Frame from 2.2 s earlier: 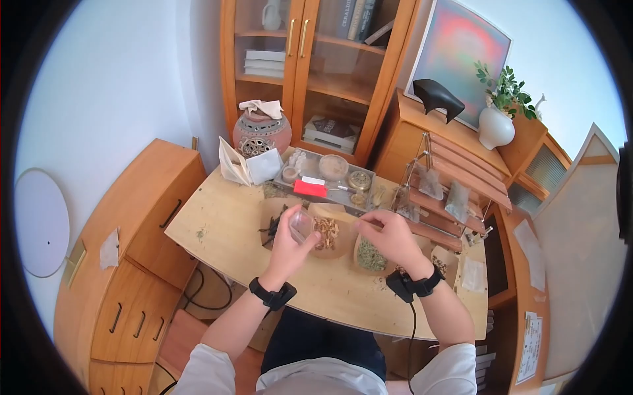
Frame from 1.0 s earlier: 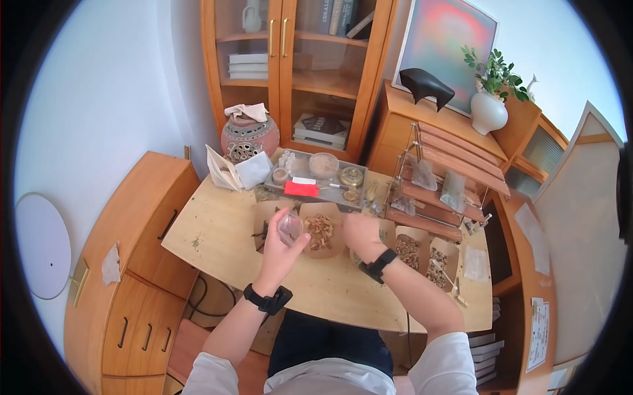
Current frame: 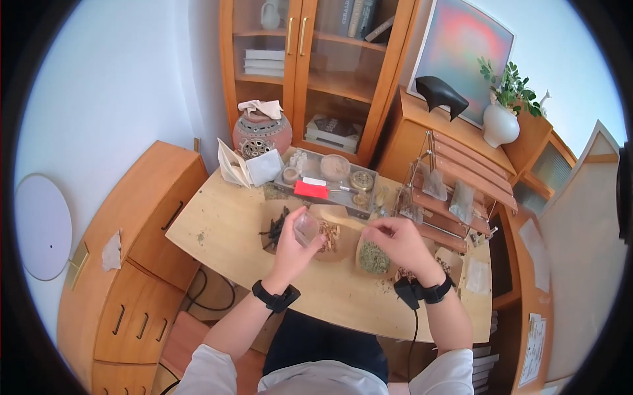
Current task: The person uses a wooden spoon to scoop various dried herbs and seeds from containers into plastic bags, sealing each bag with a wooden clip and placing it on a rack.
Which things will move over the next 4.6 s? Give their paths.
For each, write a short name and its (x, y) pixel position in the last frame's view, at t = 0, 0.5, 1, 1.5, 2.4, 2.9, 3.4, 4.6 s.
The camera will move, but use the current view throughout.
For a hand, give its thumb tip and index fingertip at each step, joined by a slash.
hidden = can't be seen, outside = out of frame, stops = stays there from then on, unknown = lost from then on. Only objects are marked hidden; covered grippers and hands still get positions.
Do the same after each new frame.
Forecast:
small clear zip bag: (307, 229) (298, 234) (293, 234) (304, 231) (296, 228) (302, 225) (287, 227) (289, 229)
wooden tongs: (346, 222) (345, 236) (341, 234) (334, 228) (341, 228) (333, 222) (334, 232) (335, 226)
left hand: (322, 238)/(305, 209) (316, 242)/(297, 214) (310, 243)/(294, 214) (318, 240)/(303, 212) (312, 237)/(296, 209) (318, 236)/(301, 207) (304, 236)/(287, 210) (305, 238)/(288, 211)
right hand: (365, 234)/(367, 233) (358, 240)/(363, 243) (354, 240)/(357, 240) (353, 238)/(356, 239) (348, 233)/(353, 234) (353, 234)/(356, 234) (342, 235)/(348, 235) (341, 229)/(347, 228)

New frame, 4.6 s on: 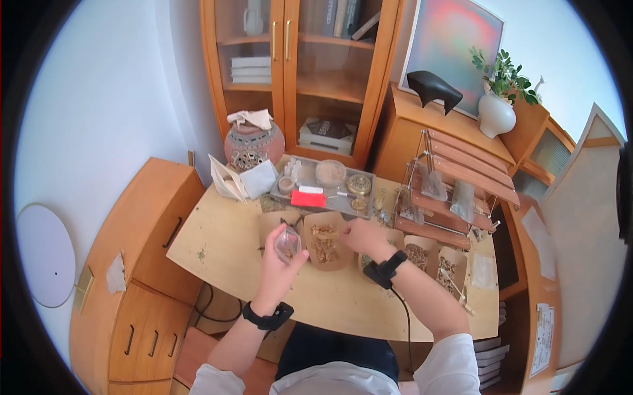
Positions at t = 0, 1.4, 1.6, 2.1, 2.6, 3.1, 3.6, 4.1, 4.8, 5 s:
small clear zip bag: (288, 245) (288, 239) (288, 241) (293, 242) (295, 240) (305, 234) (316, 237) (306, 239) (300, 237) (299, 237)
wooden tongs: (334, 235) (346, 247) (348, 254) (342, 236) (335, 234) (351, 216) (343, 240) (362, 235) (351, 238) (355, 237)
paper tray of orange-tan dried pieces: (325, 241) (325, 241) (326, 243) (330, 245) (329, 246) (336, 251) (336, 251) (336, 251) (336, 246) (336, 246)
left hand: (304, 252)/(285, 226) (307, 247)/(287, 222) (306, 249)/(286, 223) (311, 250)/(291, 224) (314, 250)/(294, 224) (321, 243)/(301, 216) (333, 248)/(314, 218) (325, 248)/(305, 219) (318, 247)/(298, 220) (318, 247)/(298, 220)
right hand: (341, 238)/(347, 237) (358, 246)/(362, 245) (361, 257)/(368, 256) (347, 237)/(353, 235) (343, 237)/(347, 236) (372, 226)/(371, 225) (362, 249)/(365, 241) (369, 239)/(375, 238) (364, 243)/(368, 243) (367, 240)/(370, 240)

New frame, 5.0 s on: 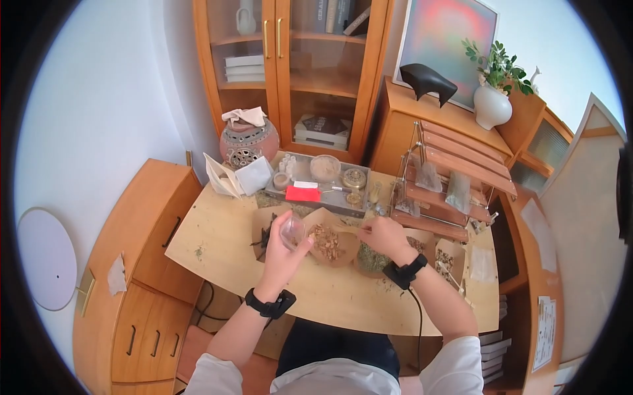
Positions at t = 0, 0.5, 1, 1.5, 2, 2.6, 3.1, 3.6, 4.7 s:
small clear zip bag: (292, 231) (289, 232) (287, 232) (289, 232) (291, 232) (300, 230) (303, 264) (371, 291) (382, 313)
wooden tongs: (349, 230) (326, 238) (335, 230) (334, 231) (337, 230) (339, 230) hidden hidden (373, 288)
left hand: (311, 240)/(291, 214) (307, 241)/(288, 215) (303, 240)/(285, 215) (306, 241)/(286, 216) (308, 241)/(289, 216) (316, 240)/(300, 210) (291, 258)/(296, 225) (359, 300)/(373, 272) (378, 309)/(376, 304)
right hand: (361, 233)/(365, 234) (335, 242)/(339, 240) (344, 234)/(351, 233) (342, 234)/(349, 232) (343, 234)/(348, 233) (358, 242)/(361, 239) (369, 293)/(372, 287) (387, 303)/(393, 280) (396, 315)/(395, 310)

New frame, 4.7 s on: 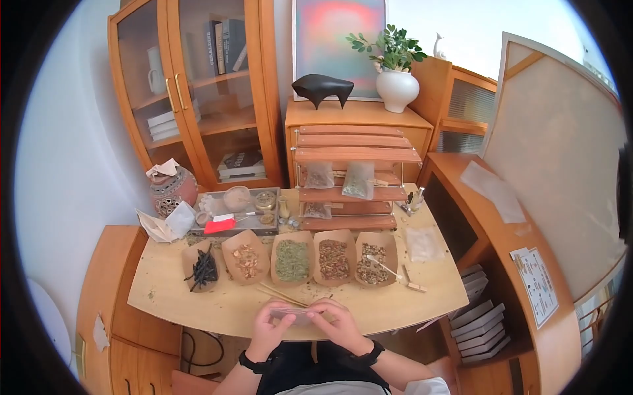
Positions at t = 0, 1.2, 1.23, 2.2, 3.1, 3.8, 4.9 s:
small clear zip bag: (296, 317) (305, 337) (305, 337) (309, 338) (313, 339) (316, 336) (310, 334)
left hand: (292, 314)/(288, 309) (313, 334)/(311, 329) (313, 334)/(311, 329) (313, 333)/(312, 330) (316, 334)/(313, 331) (307, 329)/(307, 326) (291, 328)/(290, 328)
right hand: (310, 317)/(309, 312) (321, 333)/(324, 328) (320, 333)/(323, 328) (322, 334)/(326, 328) (322, 334)/(326, 330) (324, 331)/(328, 327) (329, 331)/(332, 329)

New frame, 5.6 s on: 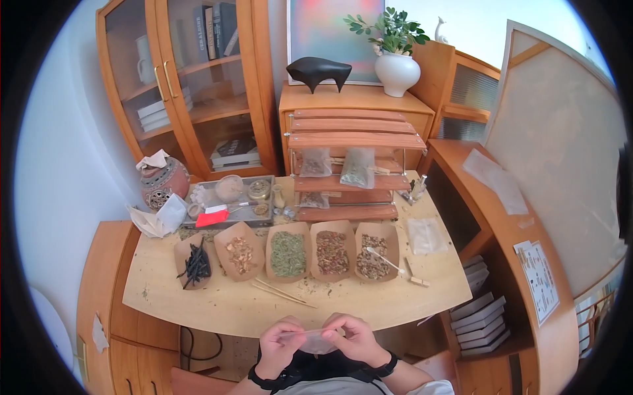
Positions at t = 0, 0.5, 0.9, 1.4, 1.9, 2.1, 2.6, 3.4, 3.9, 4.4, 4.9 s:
small clear zip bag: (314, 342) (317, 345) (320, 341) (330, 348) (362, 226) (370, 210) (366, 201) stops
flat bunch of empty clear plastic bags: (426, 235) (426, 235) (426, 235) (426, 235) (426, 235) (426, 235) (426, 235) (426, 235) (425, 235) (439, 228) (305, 300)
left hand: (305, 337)/(300, 332) (311, 340)/(308, 338) (311, 337)/(309, 336) (328, 345)/(328, 340) (269, 313)/(266, 308) (269, 312)/(264, 306) (268, 315)/(262, 307) (270, 313)/(265, 304) (270, 312)/(264, 302) (216, 297)/(206, 282) (204, 288)/(204, 285)
right hand: (324, 335)/(324, 333) (323, 338)/(323, 335) (330, 335)/(330, 332) (330, 352)/(335, 343) (374, 227)/(366, 227) (371, 205)/(364, 203) (362, 202)/(356, 201) (415, 240)/(422, 225) (439, 247)/(448, 243) (448, 246)/(448, 244) (334, 298)/(336, 297)

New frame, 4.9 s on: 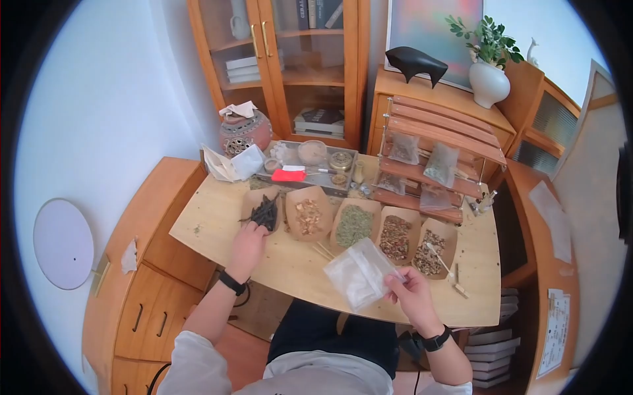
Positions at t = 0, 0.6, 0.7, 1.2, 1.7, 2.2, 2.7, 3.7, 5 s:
flat bunch of empty clear plastic bags: (362, 274) (369, 271) (369, 273) (372, 281) (382, 281) (418, 286) (418, 286) (419, 286) (372, 285)
left hand: (264, 238)/(265, 235) (284, 242)/(283, 242) (283, 237)/(283, 236) (285, 231)/(282, 230) (303, 235)/(297, 225) (309, 246)/(316, 241) (290, 249)/(284, 239) (274, 246)/(274, 244) (351, 313)/(359, 302)
right hand: (389, 279)/(391, 279) (394, 277)/(398, 277) (395, 279)/(399, 278) (399, 286)/(401, 284) (408, 285)/(409, 285) (437, 292)/(438, 291) (436, 292)/(439, 291) (437, 292)/(439, 291) (389, 290)/(386, 301)

